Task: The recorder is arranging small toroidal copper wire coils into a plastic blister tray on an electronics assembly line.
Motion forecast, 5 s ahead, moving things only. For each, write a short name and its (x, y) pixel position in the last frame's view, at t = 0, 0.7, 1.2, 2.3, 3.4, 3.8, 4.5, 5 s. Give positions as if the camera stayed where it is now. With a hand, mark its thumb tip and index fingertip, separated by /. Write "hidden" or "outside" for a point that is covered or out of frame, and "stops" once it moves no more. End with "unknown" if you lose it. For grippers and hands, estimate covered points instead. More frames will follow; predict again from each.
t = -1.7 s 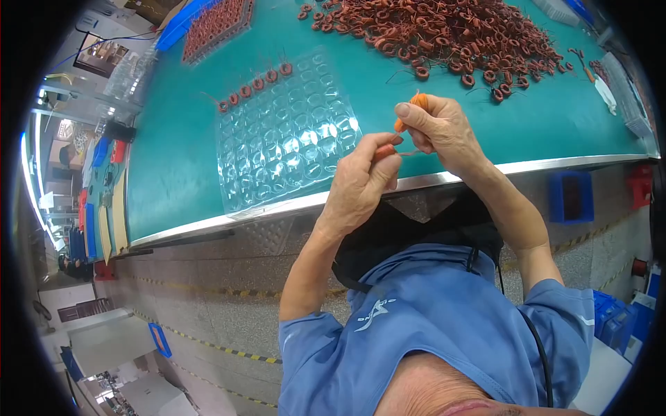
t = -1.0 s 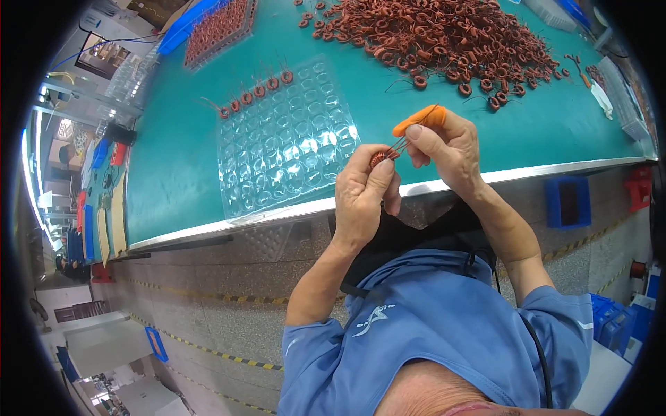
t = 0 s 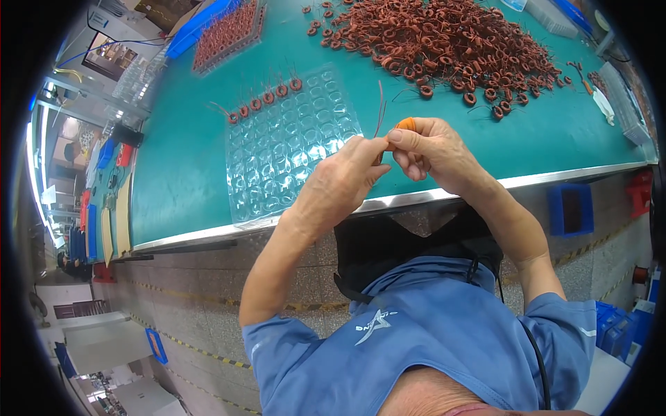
toroidal copper coil: (378, 156) (370, 167) (366, 148) (364, 164) (312, 77) stops
left hand: (385, 169)/(384, 144) (369, 181)/(371, 172) (374, 155)/(366, 137) (369, 158)/(376, 153) (344, 155)/(345, 143) (256, 320)/(383, 194) outside (379, 192)/(382, 170)
right hand: (395, 130)/(393, 148) (383, 157)/(384, 166) (381, 134)/(383, 147) (381, 118)/(373, 134) (317, 37)/(321, 32) (419, 68)/(410, 58) (435, 98)/(433, 81) (424, 80)/(419, 75)

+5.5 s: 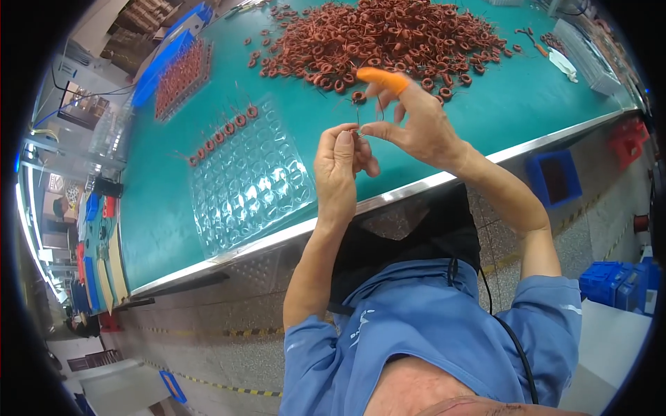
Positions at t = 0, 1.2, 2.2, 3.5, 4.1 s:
toroidal copper coil: (355, 138) (377, 172) (378, 165) (357, 197) (374, 193)
left hand: (341, 131)/(360, 128) (363, 154)/(375, 158) (389, 165)/(389, 152) (355, 192)/(364, 181) (379, 188)/(386, 183)
right hand: (367, 127)/(363, 86) (380, 150)/(385, 150) (413, 139)/(403, 153) (383, 165)/(382, 165) (397, 156)/(391, 150)

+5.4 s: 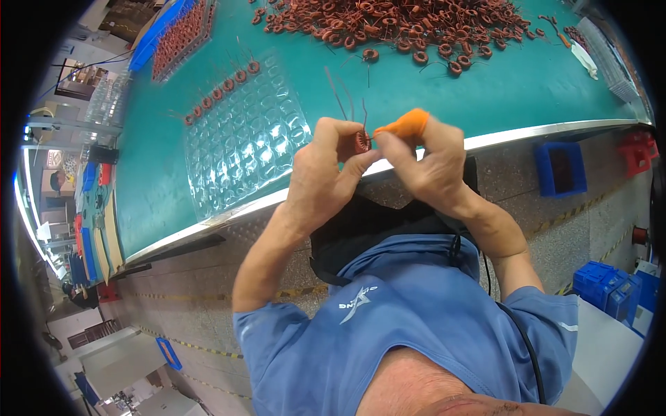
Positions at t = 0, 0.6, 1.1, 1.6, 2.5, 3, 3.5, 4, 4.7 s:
toroidal copper coil: (360, 141) (354, 155) (339, 154) (282, 121) (264, 62) stops
toroidal copper coil: (370, 55) (370, 55) (370, 55) (370, 55) (375, 88) (377, 112) (395, 126) (406, 142) (388, 136)
left hand: (375, 154)/(357, 132) (358, 157)/(364, 144) (352, 157)/(343, 136) (313, 154)/(281, 131) (299, 146)/(289, 135) (355, 112)/(376, 106) (400, 132)/(401, 113) (418, 151)/(418, 125) (395, 136)/(398, 130)
right hand: (382, 131)/(386, 133) (372, 137)/(360, 116) (369, 132)/(371, 112) (290, 93)/(286, 86) (383, 65)/(376, 63) (392, 112)/(378, 107) (419, 116)/(413, 103) (438, 126)/(440, 120) (413, 123)/(407, 133)

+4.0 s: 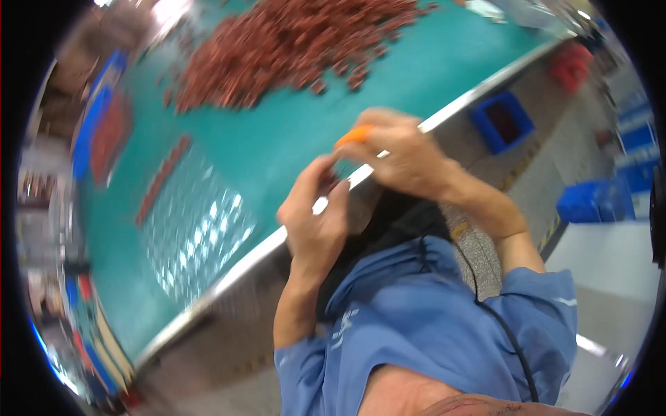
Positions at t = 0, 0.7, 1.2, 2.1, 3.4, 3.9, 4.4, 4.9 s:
toroidal copper coil: (329, 179) (317, 176) (265, 196) (318, 209) (302, 218) (303, 223) (303, 229) (282, 229)
left hand: (341, 184)/(330, 159) (311, 182)/(312, 175) (279, 192)/(278, 177) (304, 203)/(326, 206) (310, 217)/(301, 207) (307, 214)/(298, 198) (318, 241)/(303, 218) (284, 241)/(278, 216)
right hand: (348, 152)/(348, 145) (323, 162)/(322, 173) (313, 190)/(311, 174) (340, 190)/(330, 183) (326, 182)/(321, 175) (306, 193)/(310, 198) (315, 217)/(323, 214) (291, 205)/(291, 199)

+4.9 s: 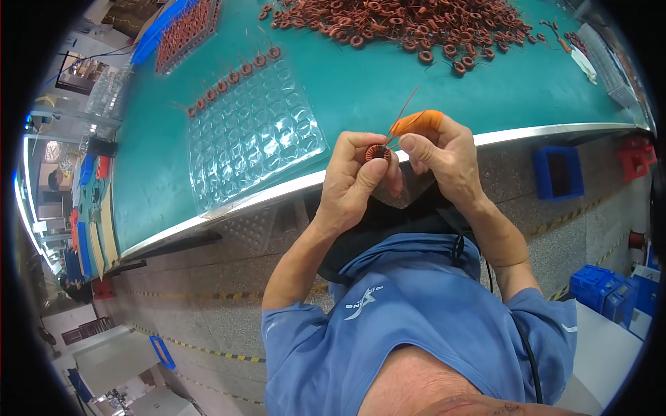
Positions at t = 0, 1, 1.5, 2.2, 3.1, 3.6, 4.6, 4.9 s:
toroidal copper coil: (378, 155) (283, 60) stops
toroidal copper coil: hidden hidden hidden (346, 100) (336, 110) (329, 116) (368, 122) (379, 136)
left hand: (383, 165)/(384, 140) (330, 140)/(316, 120) (329, 139)/(323, 127) (337, 93)/(354, 88) (353, 110)/(350, 98) (335, 108)/(334, 106) (372, 117)/(376, 117) (381, 131)/(385, 135)
right hand: (404, 136)/(400, 132) (272, 53)/(284, 45) (360, 41)/(338, 36) (365, 104)/(343, 59) (371, 112)/(373, 103) (379, 107)/(369, 93) (406, 98)/(392, 104) (411, 105)/(399, 110)

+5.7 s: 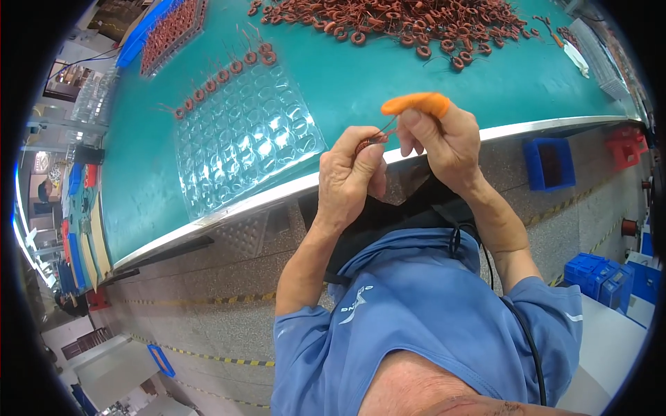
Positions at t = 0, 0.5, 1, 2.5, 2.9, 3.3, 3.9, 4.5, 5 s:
toroidal copper coil: (366, 149) (369, 136) (372, 156) (253, 69) stops
toroidal copper coil: (457, 62) (457, 62) (457, 62) (457, 62) (457, 62) (429, 73) (402, 141) (391, 133) (390, 141)
left hand: (379, 144)/(384, 140) (378, 146)/(367, 115) (382, 170)/(373, 143) (318, 135)/(308, 119) (313, 139)/(308, 130) (350, 130)/(337, 107) (397, 131)/(413, 130) (381, 117)/(401, 119) (399, 143)/(400, 125)
right hand: (409, 111)/(393, 102) (387, 129)/(381, 135) (391, 141)/(393, 148) (260, 48)/(259, 40) (434, 55)/(430, 35) (437, 52)/(426, 43) (410, 108)/(402, 104) (423, 98)/(415, 109) (418, 120)/(409, 125)

